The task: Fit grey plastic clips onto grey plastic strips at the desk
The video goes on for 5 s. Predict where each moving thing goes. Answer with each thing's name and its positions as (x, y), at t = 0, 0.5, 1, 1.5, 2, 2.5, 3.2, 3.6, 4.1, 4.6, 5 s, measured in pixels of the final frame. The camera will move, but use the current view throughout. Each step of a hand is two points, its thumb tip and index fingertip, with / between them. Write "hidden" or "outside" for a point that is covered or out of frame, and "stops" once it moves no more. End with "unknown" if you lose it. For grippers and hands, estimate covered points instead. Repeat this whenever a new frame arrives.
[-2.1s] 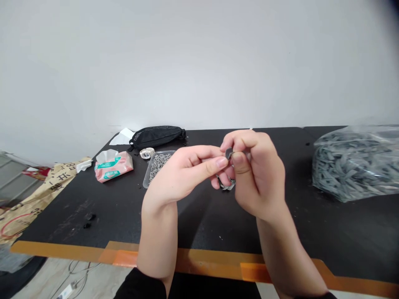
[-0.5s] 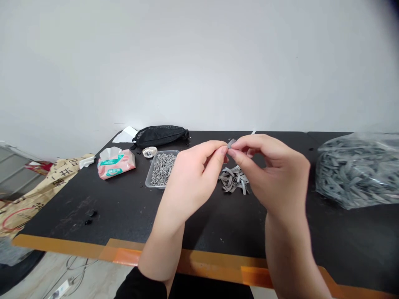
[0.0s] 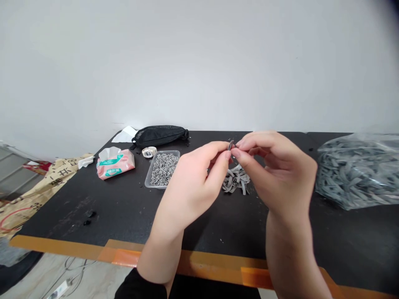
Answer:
grey strip with plastic clip: (232, 146) (234, 149) (227, 141) (230, 168) (243, 180) (246, 183) (239, 165) (238, 158) (235, 153) (238, 154) (245, 159)
left hand: (227, 153)/(235, 161) (227, 154)/(238, 165) (226, 150)/(231, 137) (237, 174)/(241, 172) (246, 186)/(247, 184) (245, 189)/(247, 188) (234, 170)/(257, 168) (229, 159)/(241, 151) (231, 156)/(241, 147) (239, 158)/(247, 155) (249, 167)/(256, 162)
right hand: (235, 149)/(236, 157) (231, 155)/(233, 159) (227, 150)/(226, 162) (235, 168)/(241, 183) (252, 175)/(267, 193) (255, 173)/(277, 197) (243, 170)/(245, 159) (242, 167)/(249, 159) (244, 156)/(239, 150) (244, 153)/(245, 149) (248, 154)/(252, 156)

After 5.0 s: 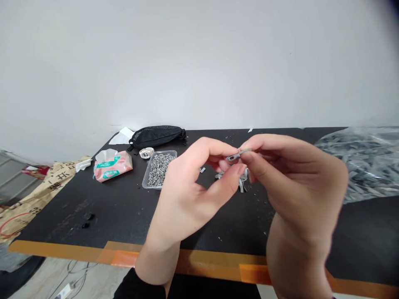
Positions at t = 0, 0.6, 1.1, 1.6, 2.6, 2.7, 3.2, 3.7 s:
grey strip with plastic clip: (235, 157) (241, 160) (244, 163) (248, 168) (249, 163) (240, 162) (232, 160) (246, 161)
left hand: (239, 165)/(245, 160) (234, 162)/(260, 154) (233, 166)/(262, 139) (239, 169)/(293, 148) (256, 172)/(262, 160) (242, 167)/(247, 166) (233, 164)/(228, 163) (237, 169)/(250, 165)
right hand: (239, 152)/(241, 154) (238, 161)/(245, 163) (235, 171)/(250, 169) (236, 180)/(254, 175) (248, 159)/(253, 167) (239, 159)/(245, 170) (241, 161)/(238, 169) unknown

